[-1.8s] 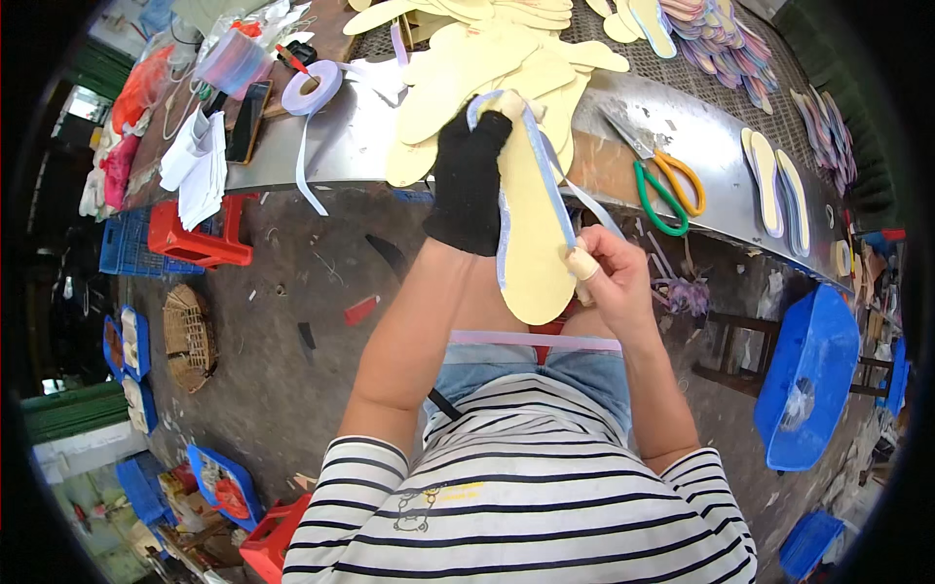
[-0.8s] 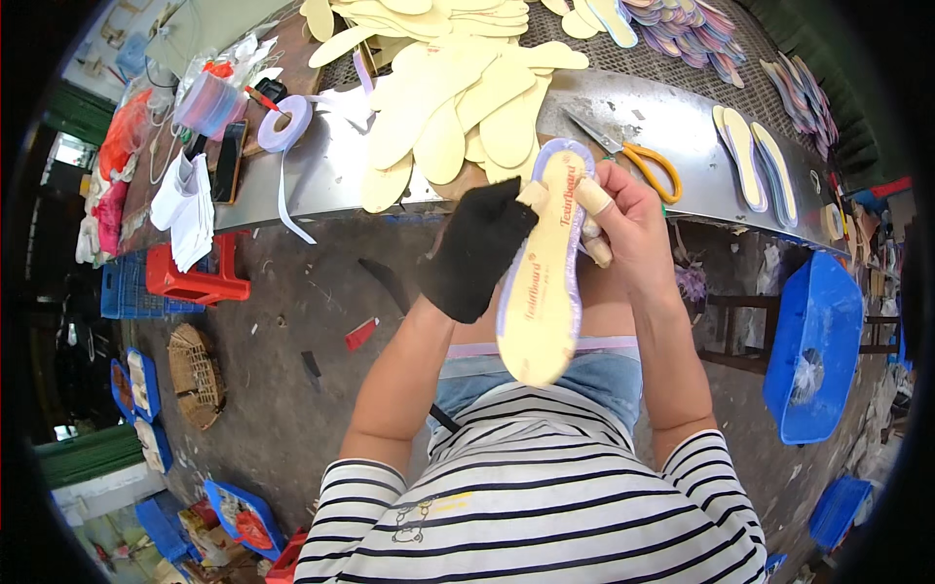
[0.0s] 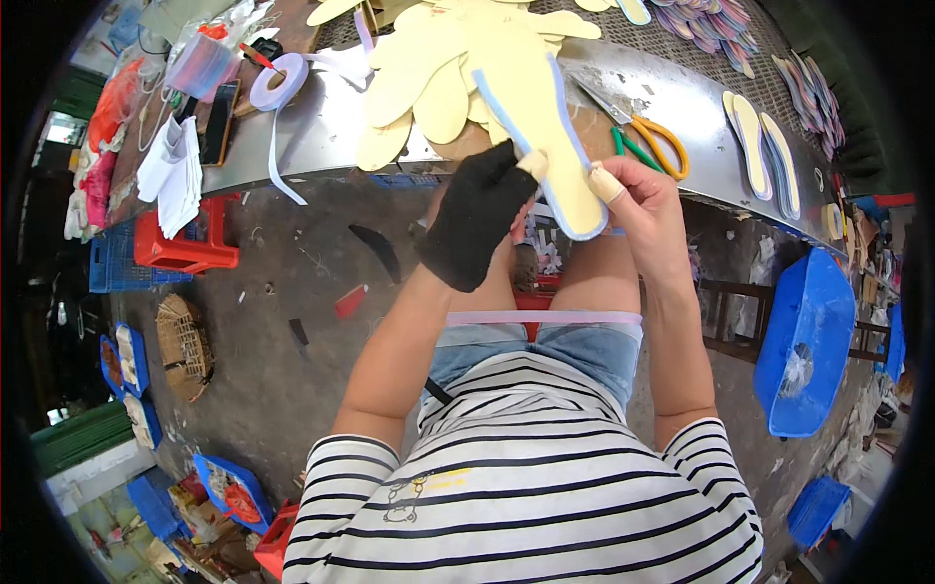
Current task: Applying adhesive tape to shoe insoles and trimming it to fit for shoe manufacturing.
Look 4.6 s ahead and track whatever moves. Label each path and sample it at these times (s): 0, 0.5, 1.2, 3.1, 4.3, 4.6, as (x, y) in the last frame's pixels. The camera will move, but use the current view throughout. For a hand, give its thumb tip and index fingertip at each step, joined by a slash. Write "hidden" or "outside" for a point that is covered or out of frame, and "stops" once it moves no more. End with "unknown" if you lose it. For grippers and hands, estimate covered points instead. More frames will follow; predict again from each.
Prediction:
yellow insole: (538, 131) (547, 113) (782, 160) stops
yellow insole: hidden hidden hidden (424, 68) (494, 175) (485, 139)
light blue tape strip: hidden hidden hidden (514, 239) (579, 291) (572, 291)
left hand: (539, 164)/(548, 174) (559, 187)/(568, 181) (551, 201)/(553, 171) (246, 32)/(226, 6) (423, 145)/(394, 47) (490, 161)/(485, 127)
right hand: (592, 177)/(578, 178) (622, 178)/(609, 173) (674, 196)/(678, 171) (446, 140)/(441, 125) (557, 212)/(553, 208) (573, 189)/(573, 179)

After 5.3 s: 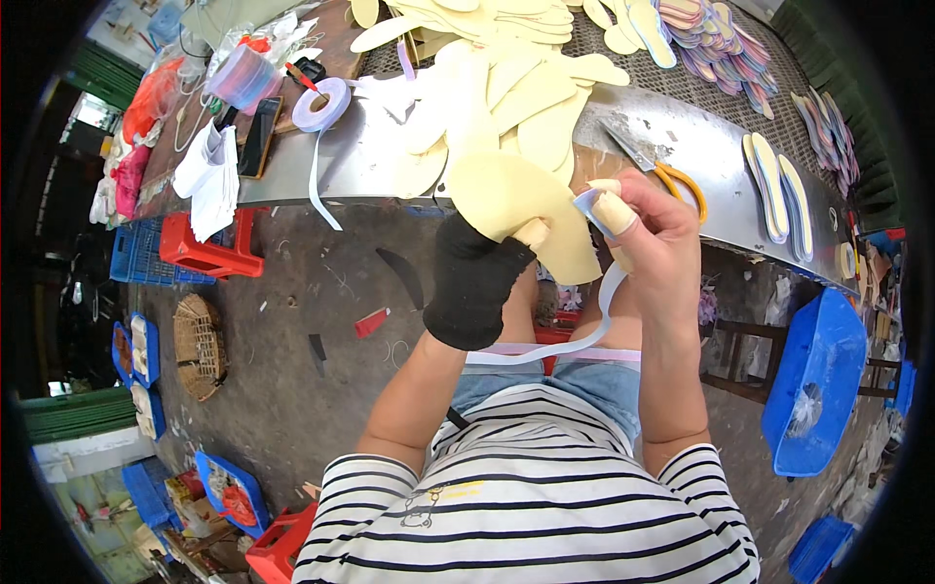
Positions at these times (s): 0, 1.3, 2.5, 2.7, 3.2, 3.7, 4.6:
yellow insole: (526, 204) (509, 183) (441, 169) (450, 165) (455, 171) (457, 159) (477, 156)
light blue tape strip: (602, 321) (588, 299) (578, 321) (595, 316) (589, 313) (598, 300) (575, 287)
left hand: (540, 234)/(535, 200) (523, 148)/(523, 125) (486, 167)/(488, 147) (509, 171)/(503, 148) (503, 163)/(514, 149) (524, 169)/(527, 155) (541, 186)/(534, 168)
right hand: (597, 207)/(584, 195) (583, 202)/(578, 196) (554, 244)/(550, 242) (570, 238)/(566, 236) (557, 260)/(559, 247) (579, 213)/(563, 204) (557, 241)/(560, 247)

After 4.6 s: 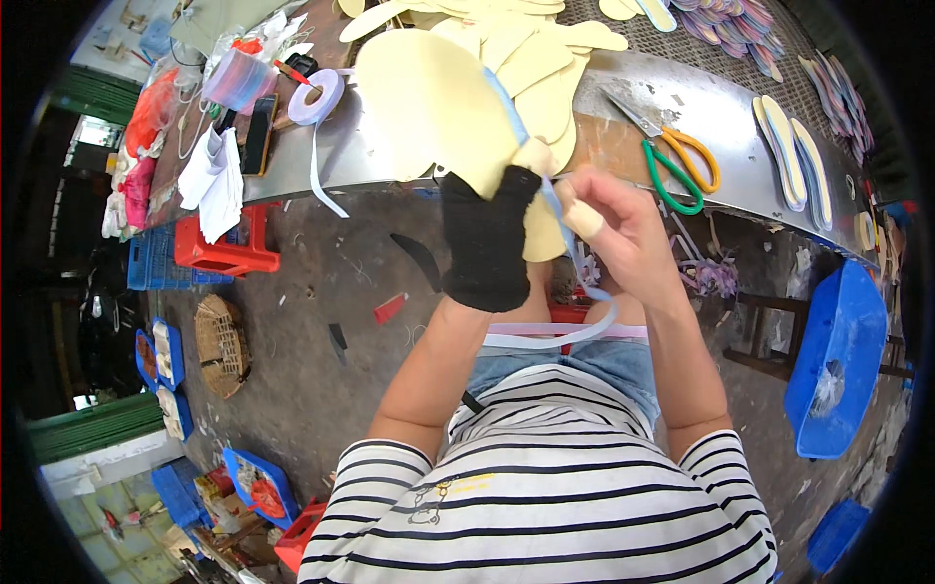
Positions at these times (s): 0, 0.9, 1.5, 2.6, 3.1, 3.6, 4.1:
yellow insole: (465, 131) (572, 279) (514, 275) (524, 250) (532, 222) (507, 201) (497, 183)
light blue tape strip: (579, 263) (638, 241) (571, 224) (557, 202) (554, 174) (527, 195) (507, 155)
left hand: (535, 157)/(527, 139) (552, 294)/(555, 269) (513, 246)/(523, 225) (509, 217)/(515, 192) (521, 174)/(519, 147) (513, 142)/(510, 123) (514, 184)/(513, 151)
right hand: (557, 215)/(561, 221) (643, 197)/(633, 194) (608, 257)/(610, 237) (578, 269)/(581, 253) (575, 223)/(575, 221) (552, 214)/(553, 212) (540, 193)/(535, 194)

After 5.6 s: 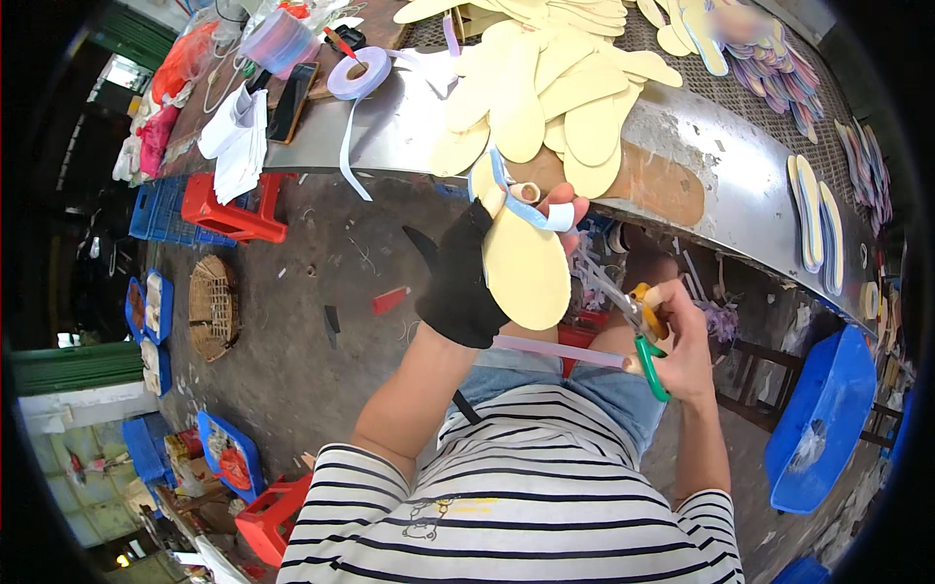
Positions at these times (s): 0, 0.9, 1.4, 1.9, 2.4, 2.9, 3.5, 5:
yellow insole: (520, 245) (559, 215) (584, 206) (636, 288) (622, 334) (633, 324) (630, 258) (656, 219)
scissors with green and orange handles: (637, 318) (721, 185) stops
light blue tape strip: (523, 209) (542, 176) (593, 177) (641, 279) (626, 315) (644, 309) (646, 205) (670, 254)
left hand: (489, 189)/(530, 192) (557, 209)/(559, 206) (593, 218)/(595, 206) (622, 219)/(627, 217) (614, 186)/(627, 199) (607, 223)/(611, 225) (599, 240)/(602, 241) (611, 213)/(607, 243)
right hand: (621, 353)/(648, 313) (638, 250)/(641, 252) (600, 274)/(626, 274) (655, 211)/(666, 227) (632, 258)/(615, 273) (649, 230)/(635, 237) (636, 235)/(626, 243) (671, 191)/(659, 198)

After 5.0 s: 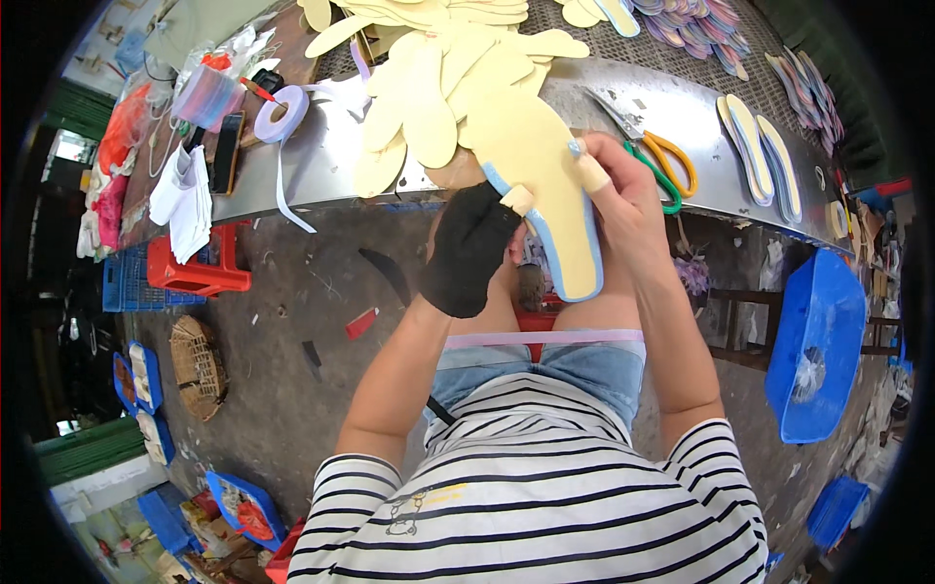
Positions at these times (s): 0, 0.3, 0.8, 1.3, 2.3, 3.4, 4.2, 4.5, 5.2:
yellow insole: (545, 190) (545, 176) (771, 134) (780, 164) stops
yellow insole: hidden hidden hidden hidden hidden hidden hidden (501, 124) (626, 168)
light blue tape strip: (590, 219) (592, 208) (784, 151) hidden hidden hidden hidden hidden hidden
light blue tape strip: hidden hidden hidden hidden hidden (580, 228) (488, 110) (552, 194) (626, 298)
bunch of yellow insoles: hidden hidden hidden hidden (423, 114) (411, 84) (433, 90) (291, 44) hidden
left hand: (520, 195)/(526, 224) (497, 171)/(512, 183) (498, 192)/(508, 184) (540, 194)/(577, 199) (479, 178)/(530, 182) (461, 129)/(421, 103) (440, 53)/(410, 38) (243, 67)/(246, 55) (526, 311)/(529, 308)
right hand: (574, 158)/(567, 168) (578, 173)/(569, 168) (793, 168)/(789, 159) (657, 201)/(659, 178) (611, 226)/(624, 211) (592, 167)/(581, 159) (490, 111)/(490, 100) (490, 103)/(489, 95) (648, 204)/(631, 187)

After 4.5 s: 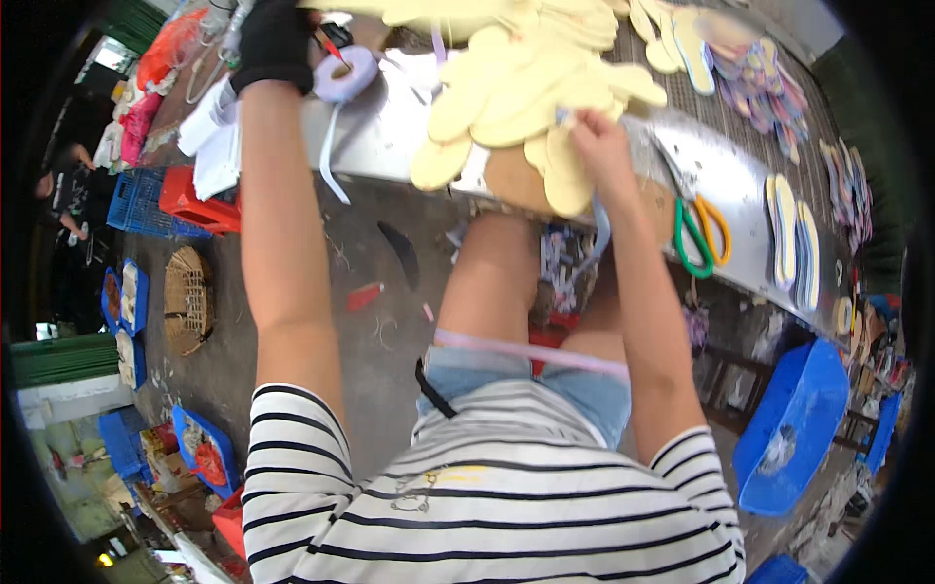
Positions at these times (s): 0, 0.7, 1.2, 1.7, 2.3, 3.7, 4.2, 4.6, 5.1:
yellow insole: (573, 153) (682, 238) (659, 259) (593, 241) (574, 251) (553, 243) (566, 212) (491, 176) (513, 179)
light blue tape strip: (600, 234) (646, 352) (644, 348) (620, 347) (620, 354) (603, 255) (611, 237) (572, 257) (574, 270)
left hand: (336, 17)/(342, 6) (542, 333)/(545, 331) (545, 292)/(548, 275) (579, 269)/(593, 238) (566, 247)/(568, 224) (572, 203)/(576, 173) (561, 212)/(571, 183) (524, 184)/(548, 170) (573, 206)/(572, 203)
right hand: (569, 130)/(569, 122) (690, 276)/(680, 256) (669, 283)/(661, 266) (615, 314)/(615, 308) (646, 271)/(646, 252) (614, 267)/(619, 260) (609, 262)/(607, 259) (587, 272)/(585, 262) (579, 299)/(577, 301)

